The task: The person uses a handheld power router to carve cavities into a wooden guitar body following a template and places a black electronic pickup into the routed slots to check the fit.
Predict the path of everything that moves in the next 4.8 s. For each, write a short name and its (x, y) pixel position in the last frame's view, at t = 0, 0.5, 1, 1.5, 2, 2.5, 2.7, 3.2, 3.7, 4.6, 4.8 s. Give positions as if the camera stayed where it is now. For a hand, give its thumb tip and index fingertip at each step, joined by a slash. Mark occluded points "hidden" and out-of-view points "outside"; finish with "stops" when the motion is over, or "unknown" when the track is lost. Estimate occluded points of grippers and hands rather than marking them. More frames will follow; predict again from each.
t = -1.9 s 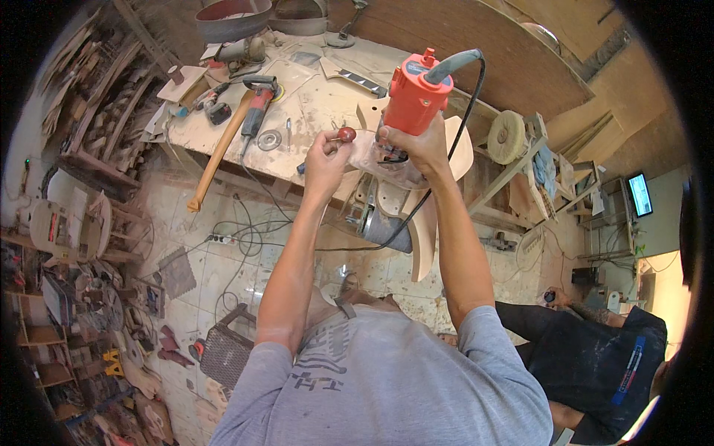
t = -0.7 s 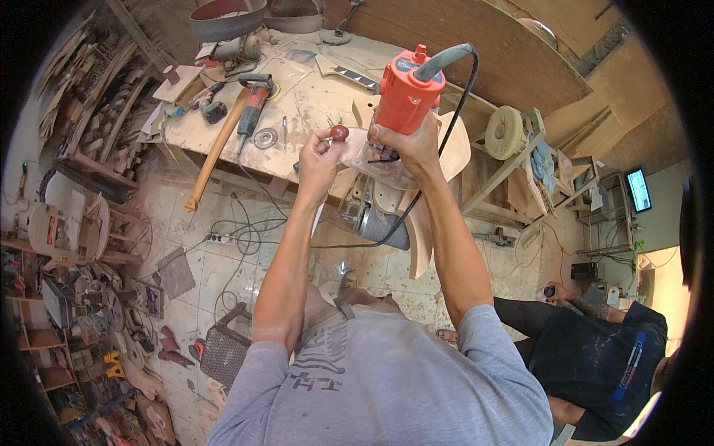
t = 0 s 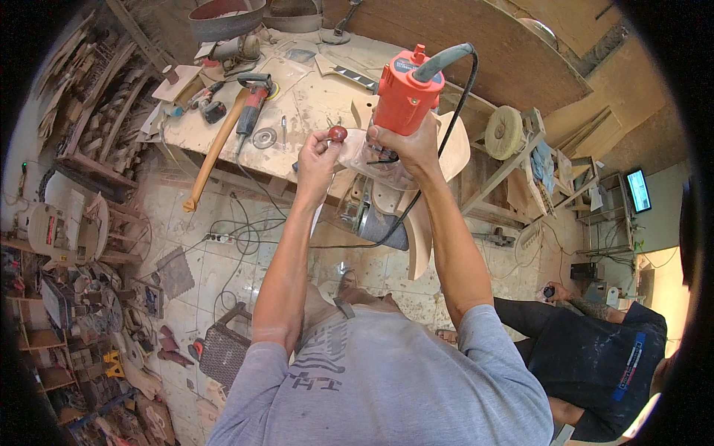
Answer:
orange handheld router: (402, 106) (401, 106) (403, 107) (401, 106) (400, 107) (401, 108) (400, 108) (399, 107) (405, 104) (413, 109) (419, 110)
left hand: (340, 139)/(337, 132) (339, 140)/(336, 132) (339, 138)/(337, 133) (338, 139)/(336, 134) (337, 142)/(335, 135) (337, 141)/(336, 135) (337, 141)/(336, 134) (336, 142)/(334, 134) (343, 142)/(338, 130) (323, 143)/(321, 134) (309, 143)/(310, 135)
right hand: (369, 131)/(383, 110) (369, 134)/(382, 111) (370, 130)/(384, 113) (368, 131)/(382, 112) (368, 132)/(381, 111) (369, 133)/(382, 114) (370, 133)/(380, 111) (369, 134)/(380, 108) (371, 126)/(386, 107) (378, 129)/(394, 110) (384, 132)/(397, 112)

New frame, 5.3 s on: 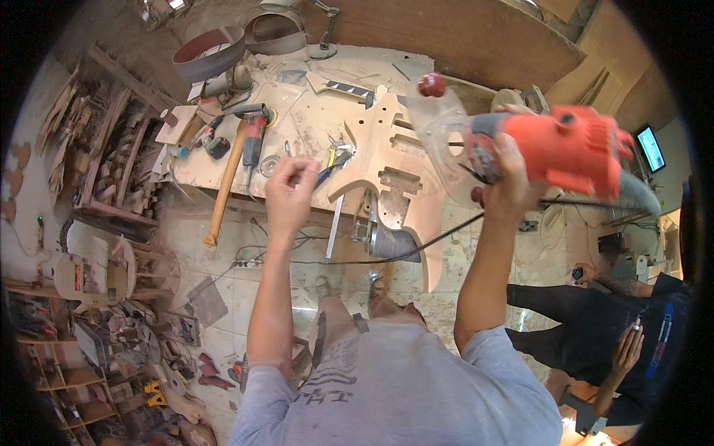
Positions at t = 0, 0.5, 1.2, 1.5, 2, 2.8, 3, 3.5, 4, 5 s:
orange handheld router: (535, 148) (569, 216) (567, 218) (530, 212) (245, 207) (247, 150) (265, 151) (279, 122) (283, 141) (309, 345)
left hand: (316, 168)/(316, 164) (373, 178)/(377, 173) (329, 132)/(343, 131) (340, 35)/outside (193, 186)/(217, 159) (242, 127)/(252, 110) (276, 120)/(288, 103) (338, 165)/(385, 157) (350, 151)/(390, 145) (382, 223)/(376, 180)
right hand: (494, 136)/(521, 112) (550, 201)/(570, 175) (549, 207)/(568, 179) (481, 192)/(530, 154) (234, 215)/(260, 177) (225, 182)/(250, 150) (243, 161)/(270, 139) (261, 160)/(281, 140) (266, 152)/(292, 138) (289, 316)/(318, 328)

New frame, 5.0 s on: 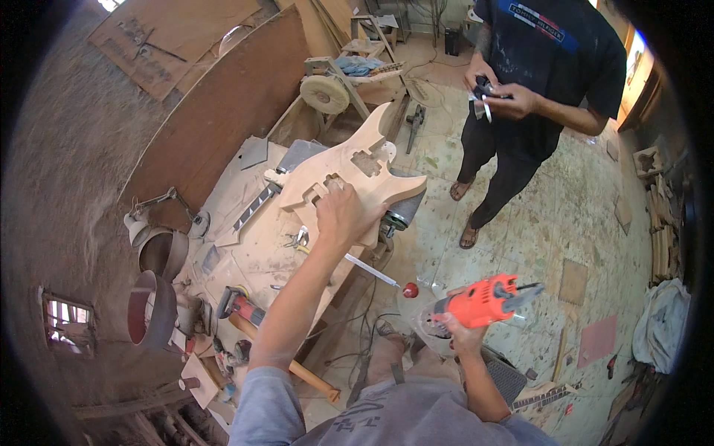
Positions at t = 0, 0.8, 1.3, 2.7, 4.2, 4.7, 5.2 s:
orange handheld router: (474, 306) (530, 266) (550, 201) (493, 125) (354, 99) (362, 107) (357, 113)
wooden guitar body: (348, 182) (359, 189) (367, 190) (373, 188) stops
left hand: (385, 209)/(347, 203) (341, 191)/(316, 163) (356, 208)/(315, 196) (397, 274)/(397, 272) (348, 176)/(322, 155) (354, 177)/(328, 154) (318, 114)/(316, 102)
right hand: (441, 317)/(460, 294) (521, 262)/(522, 251) (551, 195)/(546, 188) (485, 136)/(480, 104) (342, 129)/(337, 98) (347, 138)/(346, 110) (347, 142)/(345, 114)

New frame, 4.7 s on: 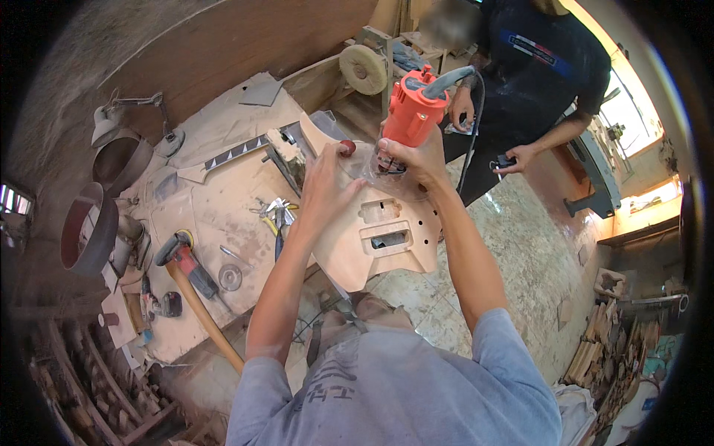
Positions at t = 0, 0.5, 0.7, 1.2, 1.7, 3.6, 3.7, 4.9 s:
left hand: (359, 182)/(345, 146) (364, 103)/(368, 87) (395, 77)/(402, 66) (418, 77)/(433, 73) (381, 67)/(387, 49) (357, 167)/(349, 128) (357, 167)/(349, 128) (353, 166)/(342, 128)

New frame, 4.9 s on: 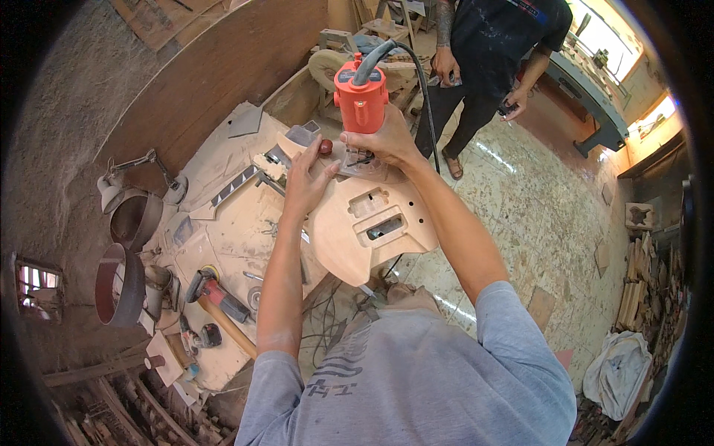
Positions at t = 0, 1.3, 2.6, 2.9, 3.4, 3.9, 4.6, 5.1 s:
orange handheld router: (363, 111) (364, 110) (369, 111) (362, 112) (353, 118) (334, 126) stops
left hand: (338, 168)/(319, 136) (339, 167)/(319, 138) (340, 169)/(322, 137) (333, 168)/(317, 137) (311, 169)/(299, 145) (306, 173)/(294, 164) (305, 174)/(308, 179) (305, 174)/(309, 182)
right hand: (343, 139)/(349, 101) (342, 138)/(347, 102) (345, 139)/(352, 103) (338, 141)/(344, 103) (328, 150)/(336, 111) (310, 156)/(314, 117) stops

